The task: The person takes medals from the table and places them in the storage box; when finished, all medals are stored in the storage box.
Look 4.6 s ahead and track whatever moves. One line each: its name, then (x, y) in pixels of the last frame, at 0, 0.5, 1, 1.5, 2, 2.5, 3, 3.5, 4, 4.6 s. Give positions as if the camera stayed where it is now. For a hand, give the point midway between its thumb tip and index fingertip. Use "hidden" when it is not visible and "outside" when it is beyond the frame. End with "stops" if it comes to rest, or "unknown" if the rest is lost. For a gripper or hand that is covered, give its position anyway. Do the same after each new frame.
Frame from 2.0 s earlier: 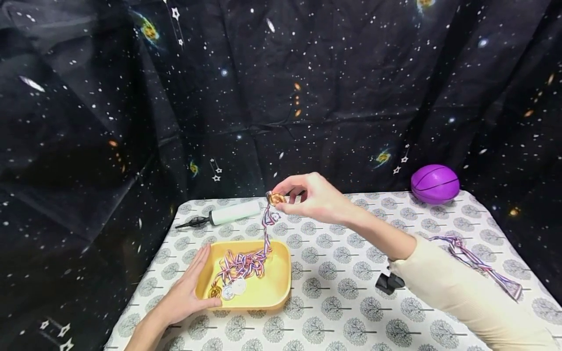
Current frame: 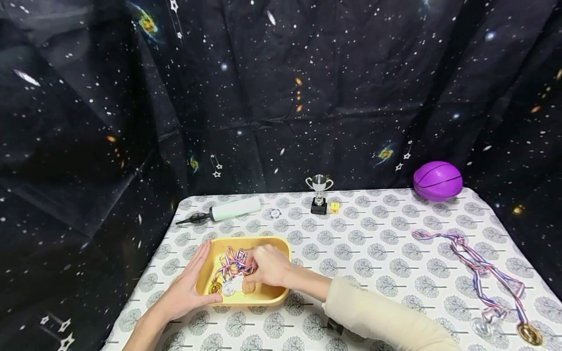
silver medal with striped ribbon: (481, 327) (481, 327) (481, 327) (481, 327) (481, 327) (481, 327) (481, 327) (484, 324) (482, 314) (479, 280)
right hand: (244, 271) (260, 228) (305, 209) (377, 213) (452, 243) (484, 299) (471, 322) (471, 320) (470, 313) (467, 277)

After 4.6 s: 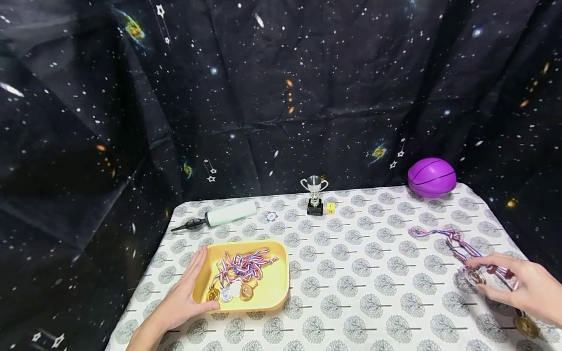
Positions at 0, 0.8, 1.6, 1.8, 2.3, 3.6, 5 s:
silver medal with striped ribbon: (474, 276) (437, 222) (348, 206) (324, 208) (273, 207) (244, 274) (250, 298)
right hand: (463, 273) (427, 223) (341, 208) (318, 210) (269, 210) (242, 274) (284, 243)

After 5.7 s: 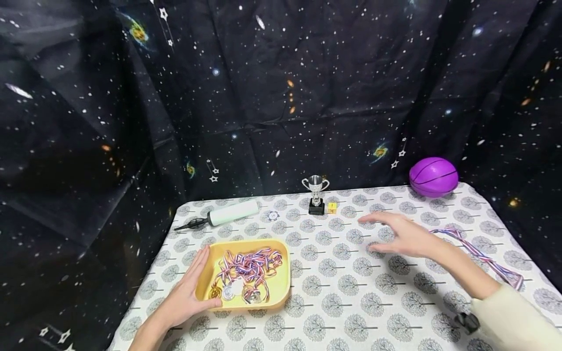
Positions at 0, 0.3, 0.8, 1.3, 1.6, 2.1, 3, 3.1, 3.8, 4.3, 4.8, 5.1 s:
gold medal with striped ribbon: (530, 326) (530, 326) (530, 326) (530, 326) (530, 326) (530, 326) (519, 289) (516, 276) (465, 186) (397, 160) (316, 148) (275, 156)
right hand: (357, 232) (396, 233) (465, 258) (508, 294) (517, 308) (515, 315) (509, 286) (506, 274) (455, 188) (393, 163) (314, 152) (275, 162)

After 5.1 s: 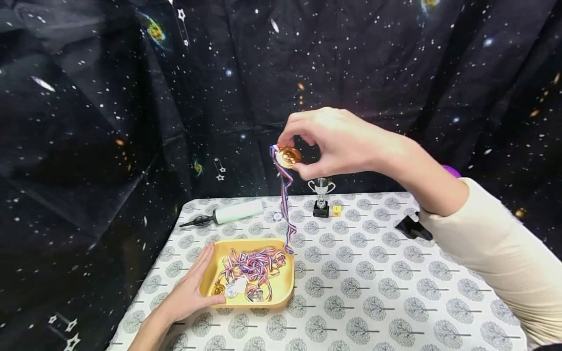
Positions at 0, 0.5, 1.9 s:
gold medal with striped ribbon: (288, 156) (266, 201) (274, 292)
right hand: (287, 162) (267, 205) unknown

